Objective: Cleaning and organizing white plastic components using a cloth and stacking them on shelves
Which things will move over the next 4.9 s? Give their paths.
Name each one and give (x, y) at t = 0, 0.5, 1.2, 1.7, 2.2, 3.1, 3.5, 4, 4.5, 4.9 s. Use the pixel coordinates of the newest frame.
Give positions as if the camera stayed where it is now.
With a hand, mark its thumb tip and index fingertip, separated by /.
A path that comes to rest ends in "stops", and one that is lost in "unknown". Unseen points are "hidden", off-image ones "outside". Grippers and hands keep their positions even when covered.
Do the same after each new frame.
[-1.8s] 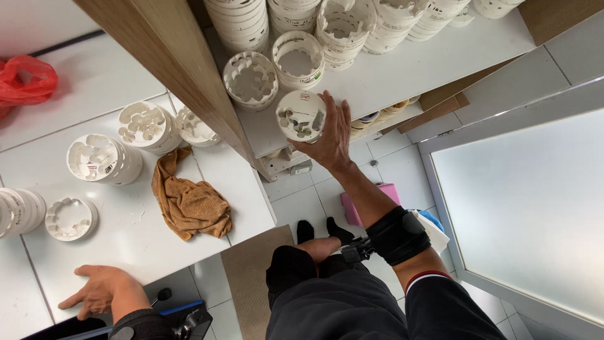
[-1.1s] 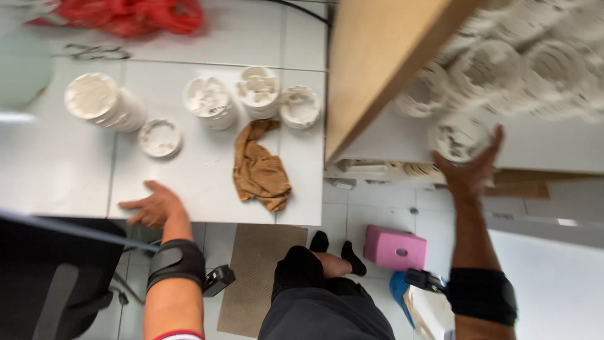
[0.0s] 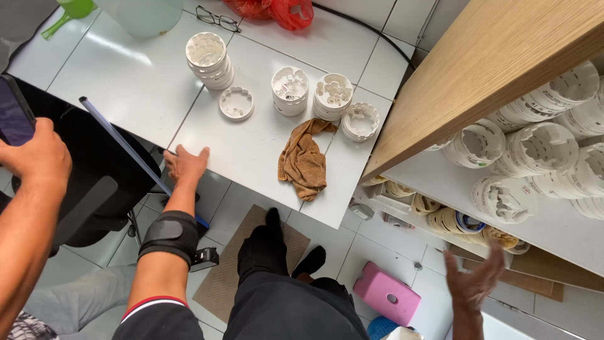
stack of hollow white plastic rings: (208, 56) (208, 56) (192, 61) (193, 64) (197, 64) (197, 67) (197, 69) (197, 68) (192, 63) (204, 70)
left hand: (208, 150)/(174, 142) (214, 90)/(160, 55) (199, 83)/(159, 39) (201, 81)/(160, 37) (201, 83)/(162, 37) (203, 84)/(163, 38) (200, 89)/(165, 42) (197, 89)/(165, 40) (199, 84)/(157, 34) (208, 96)/(171, 31)
right hand: (447, 250)/(497, 243) (364, 231)/(387, 209) (191, 70)/(218, 48) (187, 70)/(207, 46) (199, 79)/(202, 35) (194, 84)/(201, 38) (199, 84)/(200, 41) (193, 85)/(201, 41) (189, 81)/(192, 31) (206, 93)/(215, 30)

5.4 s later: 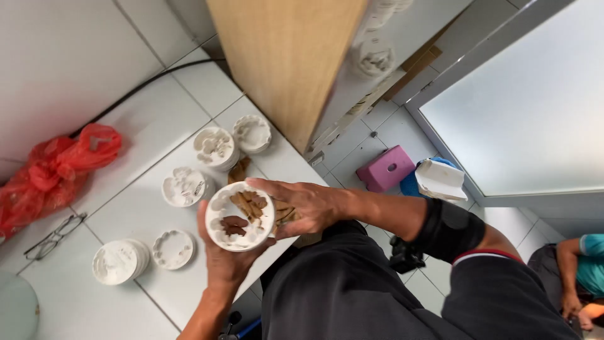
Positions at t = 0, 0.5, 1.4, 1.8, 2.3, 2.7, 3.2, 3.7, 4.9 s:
stack of hollow white plastic rings: (240, 216) (390, 125) (360, 86) (357, 79) (351, 89) (349, 91) (346, 90) (342, 94) (342, 95)
left hand: (272, 241)/(202, 205) (406, 154)/(352, 113) (383, 104)/(328, 85) (374, 104)/(323, 85) (365, 112)/(324, 94) (364, 112)/(323, 95) (362, 114)/(320, 95) (350, 115)/(323, 106) (362, 113)/(343, 115)
right hand: (278, 242)/(248, 181) (424, 145)/(406, 92) (379, 82)/(358, 66) (375, 65)/(354, 56) (368, 79)/(351, 64) (360, 87)/(349, 64) (362, 94)/(352, 63) (364, 107)/(358, 65) (358, 116)/(351, 68)

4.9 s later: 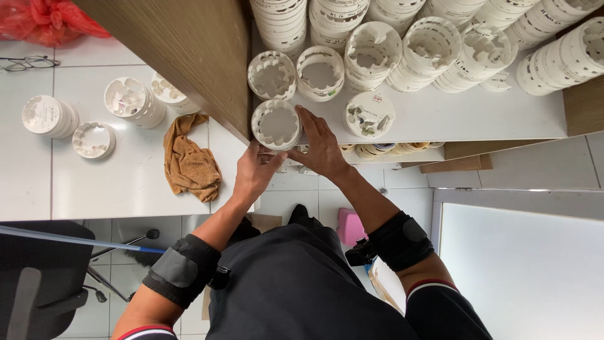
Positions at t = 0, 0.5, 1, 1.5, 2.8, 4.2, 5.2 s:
stack of hollow white plastic rings: (277, 125) (278, 123) (278, 120) (275, 121) (282, 122) (280, 127) (267, 59)
left hand: (282, 153)/(271, 143) (260, 137)/(273, 141) (266, 134)/(275, 140) (265, 133)/(275, 139) (266, 135)/(279, 139) (271, 140)/(272, 129) (259, 68)/(269, 74)
right hand: (283, 155)/(301, 106) (284, 153)/(299, 102) (285, 151)/(297, 103) (283, 149)/(296, 102) (287, 148)/(306, 106) (290, 153)/(297, 111) (276, 95)/(277, 41)

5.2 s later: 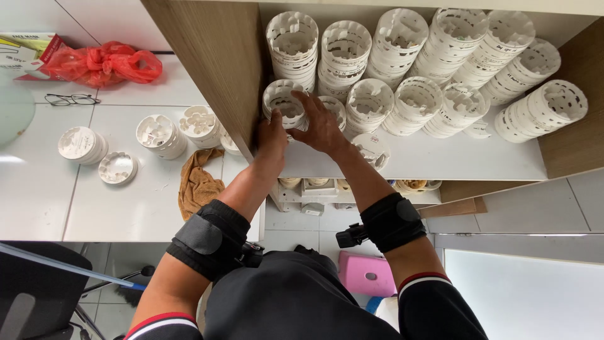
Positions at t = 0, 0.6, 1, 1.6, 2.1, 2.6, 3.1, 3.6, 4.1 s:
stack of hollow white plastic rings: (284, 103) (287, 100) (290, 98) (284, 89) stops
short white notched plastic ring: (118, 168) (118, 168) (118, 168) (118, 168) (118, 168) (117, 170) (117, 158) (73, 142) (74, 145)
left hand: (276, 109)/(284, 115) (289, 138)/(281, 111) (297, 139)/(273, 107) (263, 195)/(262, 173) (88, 193)/(72, 188) (82, 161)/(24, 134) (84, 160)/(32, 130) (69, 169)/(36, 134) (45, 155)/(59, 144)
right hand: (290, 132)/(295, 89) (290, 133)/(304, 80) (289, 126)/(309, 81) (310, 163)/(314, 146) (171, 215)/(152, 197) (97, 186)/(89, 146) (89, 174)/(84, 134) (52, 157)/(33, 115) (58, 160)/(40, 118)

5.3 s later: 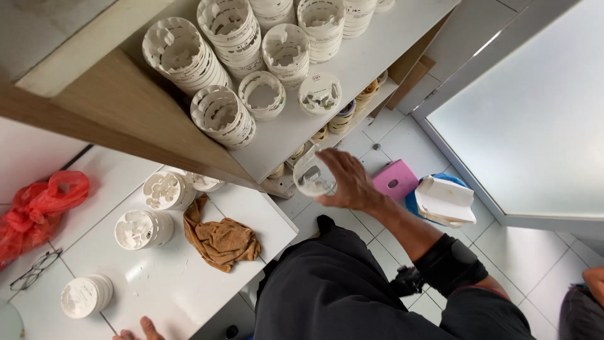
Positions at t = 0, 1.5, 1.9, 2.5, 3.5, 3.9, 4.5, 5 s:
white plastic stack with printed flat top: (86, 296) (86, 296) (86, 296) (86, 296) (97, 273) (96, 277) (106, 308) (227, 255)
short white notched plastic ring: (315, 175) (266, 85) (259, 90) hidden hidden hidden hidden (273, 76)
right hand: (319, 202)/(317, 153) (277, 108)/(282, 81) (272, 110)/(271, 91) (222, 191)/(226, 188) (61, 271)/(95, 263) (57, 282)/(88, 261) (71, 310)/(107, 286) (239, 251)/(243, 242)

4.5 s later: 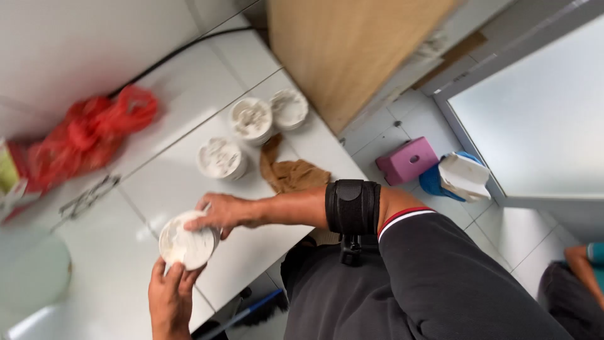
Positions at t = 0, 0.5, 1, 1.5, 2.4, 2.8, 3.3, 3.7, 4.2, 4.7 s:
white plastic stack with printed flat top: (187, 240) (347, 182) (441, 111) (403, 78) (398, 69) (401, 65) (401, 65) (399, 68) stops
left hand: (176, 263)/(175, 248) (323, 197)/(320, 192) (423, 118)/(413, 123) (386, 83)/(380, 86) (387, 68)/(384, 76) (392, 61)/(384, 76) (393, 63)/(384, 78) (412, 95)/(382, 68) (403, 93)/(377, 68) (402, 93)/(379, 69)
right hand: (188, 227)/(201, 213) (378, 167)/(360, 168) (473, 96)/(443, 105) (428, 69)/(412, 78) (420, 59)/(409, 66) (418, 59)/(409, 65) (419, 60)/(410, 64) (415, 68)/(404, 67) (415, 70)/(403, 67) (436, 65)/(471, 25)

